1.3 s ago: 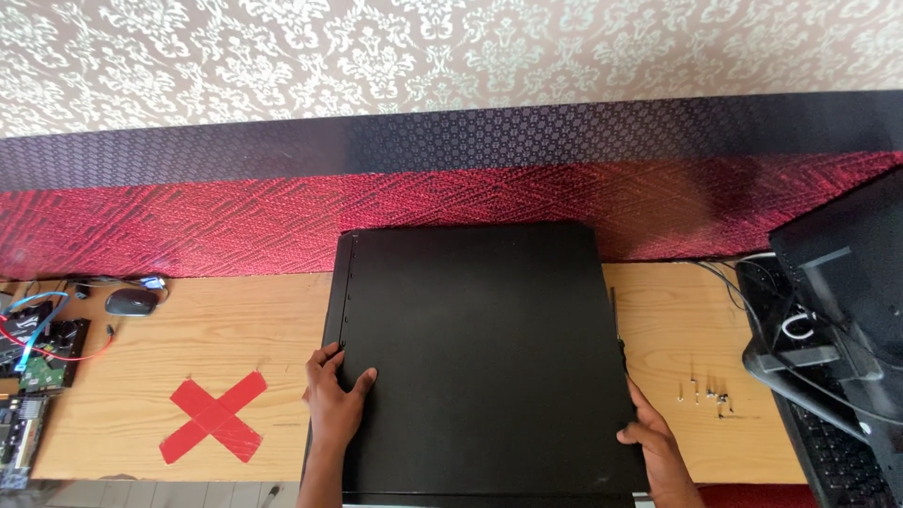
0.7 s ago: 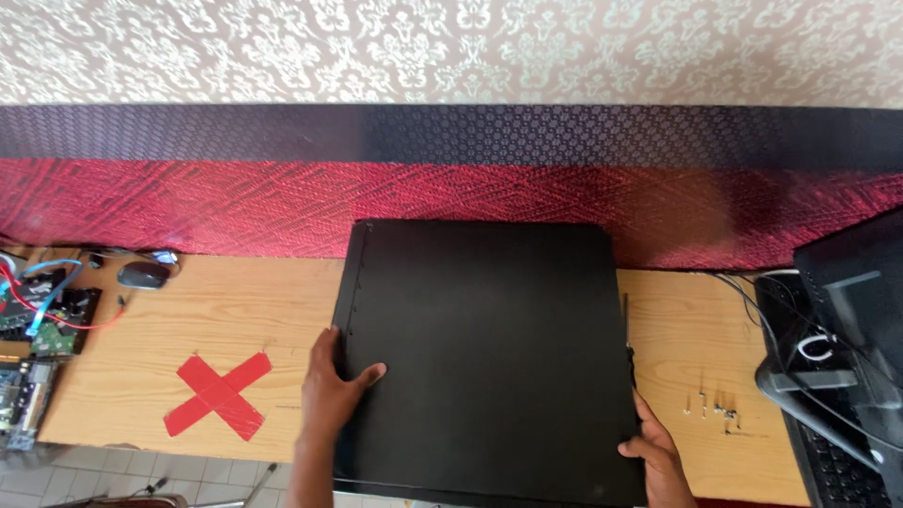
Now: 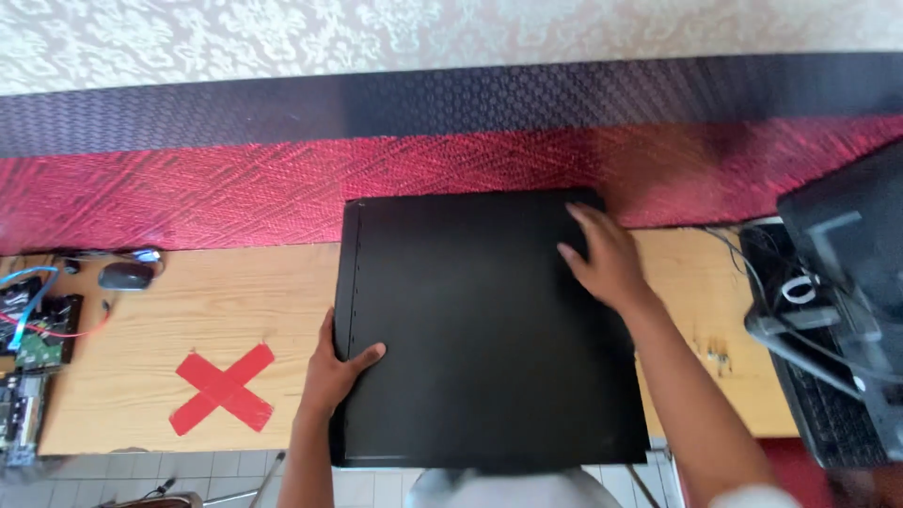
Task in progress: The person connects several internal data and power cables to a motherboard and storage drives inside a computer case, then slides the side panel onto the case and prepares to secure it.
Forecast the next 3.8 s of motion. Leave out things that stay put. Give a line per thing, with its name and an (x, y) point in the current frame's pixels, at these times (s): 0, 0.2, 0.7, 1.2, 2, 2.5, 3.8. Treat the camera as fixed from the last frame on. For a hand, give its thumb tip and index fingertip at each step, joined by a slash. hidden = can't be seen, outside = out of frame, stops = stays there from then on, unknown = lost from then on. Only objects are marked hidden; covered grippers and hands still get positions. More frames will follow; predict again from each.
left hand: (383, 343)/(329, 309) (386, 343)/(332, 309) (381, 342)/(329, 305) (354, 327)/(327, 300) (371, 344)/(331, 305) (384, 259)/(348, 247) (366, 258)/(343, 236)
right hand: (560, 247)/(568, 206) (539, 222)/(543, 196) (540, 222)/(544, 197) (594, 236)/(619, 225) (590, 253)/(611, 236) (591, 249)/(606, 232) (603, 303)/(614, 285)

